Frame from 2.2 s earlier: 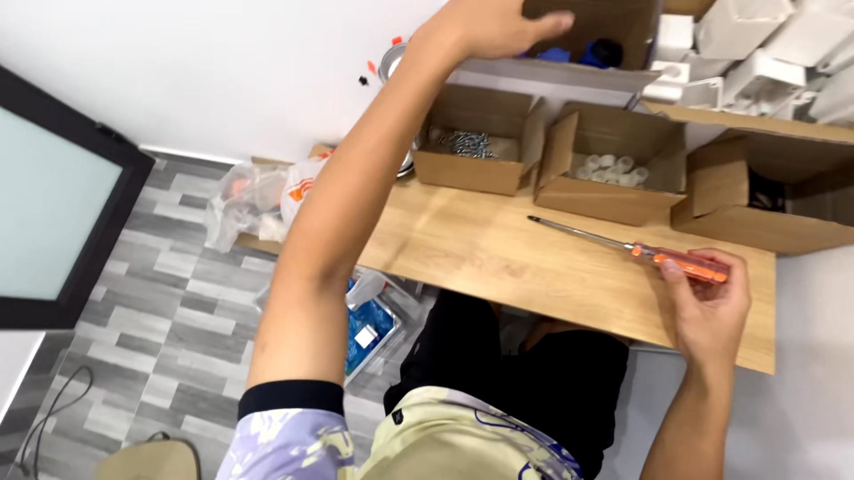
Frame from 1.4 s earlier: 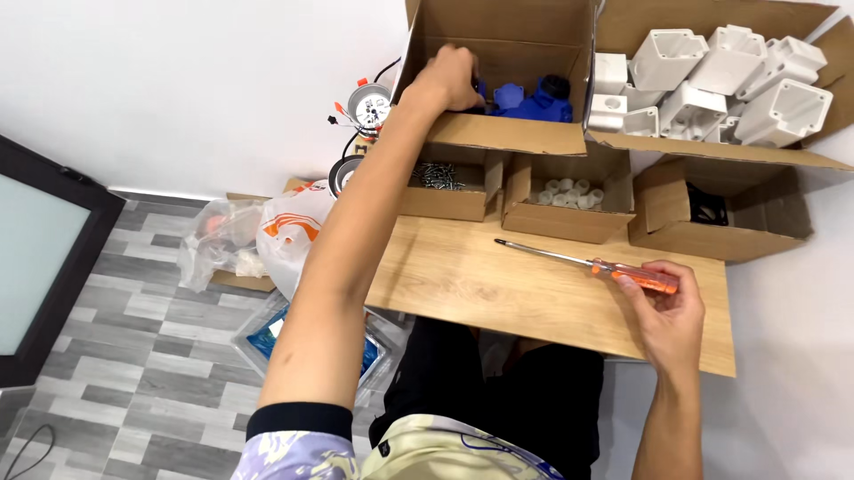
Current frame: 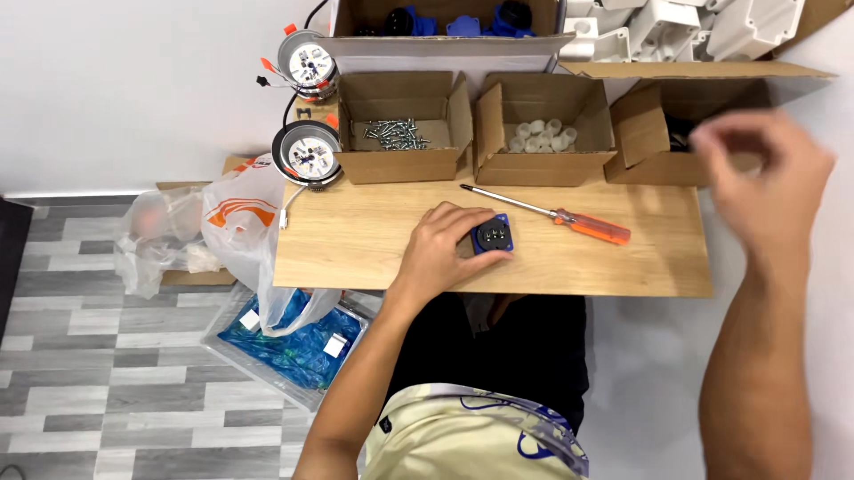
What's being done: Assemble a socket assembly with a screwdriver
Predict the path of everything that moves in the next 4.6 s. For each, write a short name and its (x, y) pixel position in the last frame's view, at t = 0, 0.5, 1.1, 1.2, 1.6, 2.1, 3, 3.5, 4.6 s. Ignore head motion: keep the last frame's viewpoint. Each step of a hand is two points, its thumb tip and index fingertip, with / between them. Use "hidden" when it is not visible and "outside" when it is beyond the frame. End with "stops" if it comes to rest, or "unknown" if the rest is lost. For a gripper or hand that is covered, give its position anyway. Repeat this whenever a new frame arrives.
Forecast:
black gasket ring: hidden hidden hidden (692, 126) (653, 151) (523, 223) (499, 229) stops
left hand: (511, 257)/(492, 215) (511, 265)/(496, 221) (512, 262)/(497, 220) (510, 255)/(498, 218) (478, 217)/(479, 200) (503, 226)/(506, 194) (485, 240)/(492, 214) (487, 245)/(493, 239) (489, 251)/(489, 243)
right hand: (702, 131)/(707, 130) (674, 134)/(654, 113) (691, 123)/(668, 106) (690, 114)/(689, 93) (668, 162)/(695, 125) (551, 216)/(550, 194) (513, 241)/(509, 236) (504, 244)/(500, 235) (510, 246)/(513, 243)

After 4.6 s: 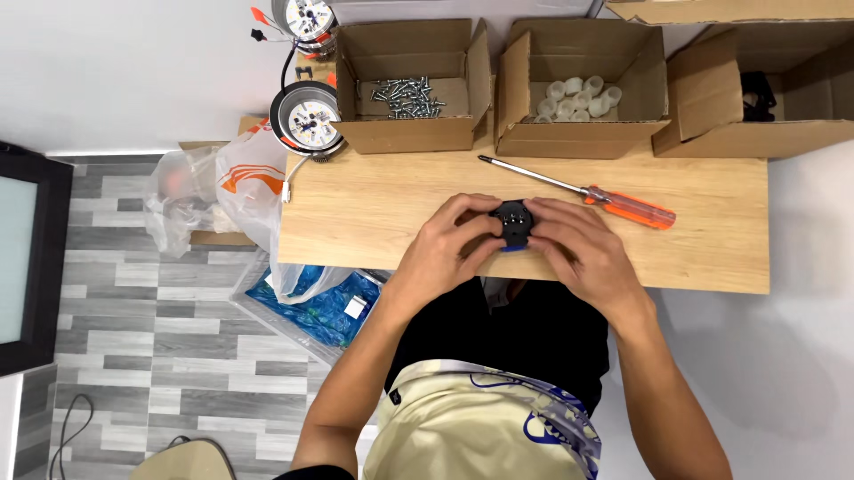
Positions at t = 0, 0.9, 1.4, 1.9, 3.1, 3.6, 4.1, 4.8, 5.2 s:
left hand: (502, 241)/(502, 233) (494, 242)/(498, 245) (503, 255)/(494, 247) (509, 262)/(498, 218) (503, 226)/(508, 217) (492, 212)/(498, 204) (498, 216)/(505, 206) (501, 248)/(518, 203) (510, 265)/(526, 202)
right hand: (527, 237)/(530, 233) (534, 241)/(524, 238) (528, 249)/(522, 244) (531, 244)/(533, 208) (539, 220)/(539, 217) (525, 241)/(530, 200) (530, 235)/(535, 199) (525, 238)/(529, 203) (526, 237)/(528, 199)

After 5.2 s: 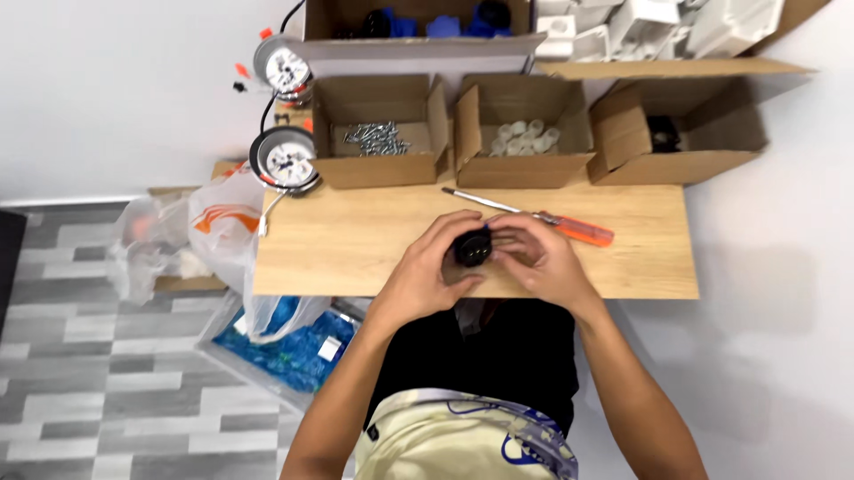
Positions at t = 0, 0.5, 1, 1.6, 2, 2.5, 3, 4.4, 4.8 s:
blue and black socket insert: (472, 245) (461, 246) (457, 246) (451, 237) (419, 234) (443, 236) (492, 260) (499, 270) (498, 273)
black gasket ring: (472, 245) (463, 246) (459, 246) (453, 235) (420, 233) (447, 236) hidden hidden hidden
white socket housing: hidden hidden outside (582, 172) (505, 249) (498, 255) (502, 273) stops
left hand: (477, 282)/(486, 222) (469, 273)/(464, 222) (466, 274)/(462, 218) (471, 262)/(449, 209) (443, 265)/(406, 202) (455, 265)/(434, 205) (477, 274)/(518, 247) (485, 287)/(522, 264) (489, 289)/(523, 263)
right hand: (491, 257)/(489, 223) (633, 24)/(629, 13) outside (589, 203)/(586, 204) (500, 277)/(506, 270) (492, 284)/(513, 258) (496, 293)/(515, 227) (493, 300)/(508, 223) (496, 297)/(507, 224)

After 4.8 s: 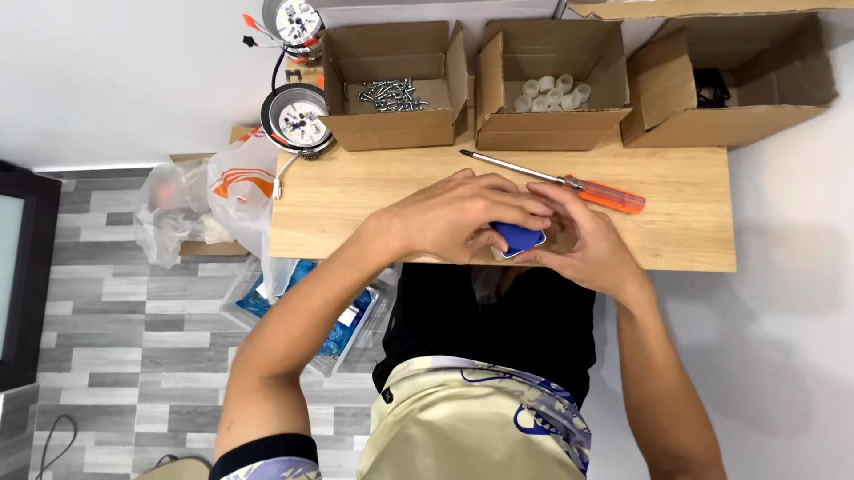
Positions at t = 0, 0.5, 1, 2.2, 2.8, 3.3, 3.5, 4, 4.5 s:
blue and black socket insert: (516, 237) (514, 219) (506, 213) (512, 217) (524, 237) (482, 226) (483, 227) (482, 258) (510, 295)
white socket housing: (520, 245) (514, 235) (507, 226) (512, 226) (523, 245) (487, 234) (487, 234) (494, 238) (506, 261)
small translucent white plug: hidden hidden hidden (594, 202) (583, 248) (523, 234) (518, 234) (522, 248) hidden
left hand: (506, 254)/(544, 227) (510, 240)/(515, 217) (509, 247)/(507, 206) (513, 248)/(527, 212) (530, 262)/(536, 218) (490, 253)/(490, 205) (489, 253)/(489, 206) (481, 276)/(489, 253) (492, 327)/(522, 325)
right hand: (514, 263)/(528, 186) (562, 87)/(558, 71) (581, 88)/(578, 84) (581, 214)/(600, 191) (582, 259)/(589, 238) (524, 241)/(525, 221) (520, 241)/(517, 227) (516, 259)/(524, 245) (547, 239)/(513, 268)

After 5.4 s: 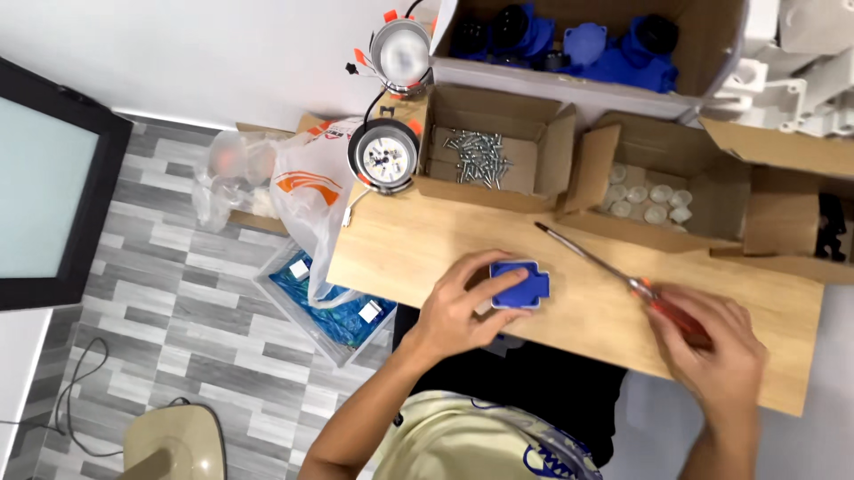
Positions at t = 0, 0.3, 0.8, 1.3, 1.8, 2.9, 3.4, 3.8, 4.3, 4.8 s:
orange-handled screwdriver: (630, 283) (730, 332) (632, 200) (615, 177) (677, 219) (638, 306) (597, 320) (586, 328) (597, 340) (601, 339)
small metal screw: hidden hidden hidden (500, 157) (514, 165) (458, 246) (459, 255) (454, 260) (456, 276) (457, 277)
left hand: (527, 310)/(521, 271) (535, 301)/(528, 265) (524, 297)/(523, 262) (530, 298)/(526, 258) (512, 254)/(496, 218) (458, 252)/(463, 232) (451, 260)/(459, 239) (453, 265)/(462, 246) (456, 278)/(465, 262) (460, 284)/(467, 263)
right hand: (651, 307)/(663, 296) (793, 376)/(800, 334) (687, 218)/(693, 197) (661, 201)/(711, 166) (760, 254)/(800, 238) (697, 340)/(733, 329) (643, 356)/(682, 358) (615, 369)/(663, 377) (625, 371)/(672, 402) (636, 370)/(676, 395)

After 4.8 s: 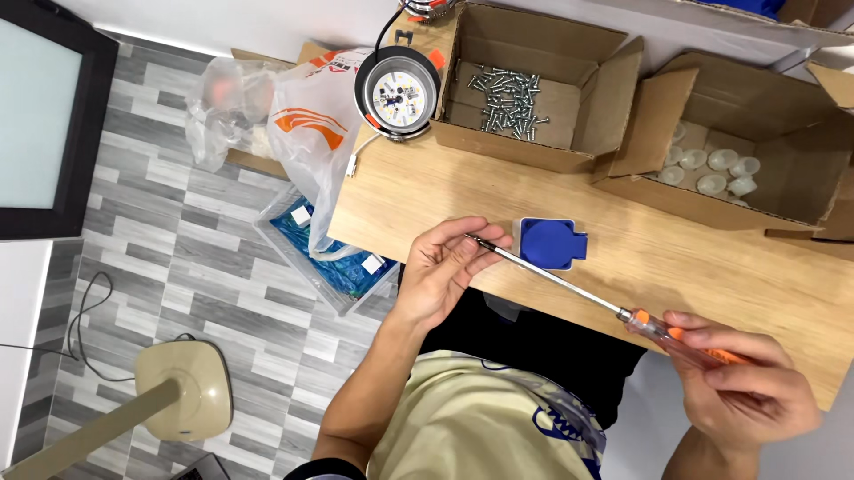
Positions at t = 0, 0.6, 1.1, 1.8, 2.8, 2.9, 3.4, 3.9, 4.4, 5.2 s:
orange-handled screwdriver: (624, 315) (669, 344) (736, 364) (777, 299) (739, 230) (724, 228) (729, 232) (681, 240) (708, 242) (710, 247)
blue and black socket insert: (551, 244) (551, 244) (551, 244) (573, 215) (592, 216) stops
white socket housing: (543, 244) (543, 244) (543, 244) (567, 225) (583, 227) stops
small metal screw: (471, 237) (503, 281) (551, 344) (603, 283) (655, 231) (650, 229) (642, 230) (607, 233) (630, 231) (632, 232)
left hand: (474, 245)/(484, 223) (502, 282)/(515, 281) (551, 345)/(576, 332) (586, 249)/(600, 223) (620, 240)/(619, 212) stops
right hand: (661, 351)/(703, 381) (733, 383)/outside outside/(835, 334) outside (778, 249)/outside (755, 245)/outside (698, 274)/(839, 203) (750, 185)/(766, 148) (682, 267)/(808, 172) (640, 271)/(795, 190)

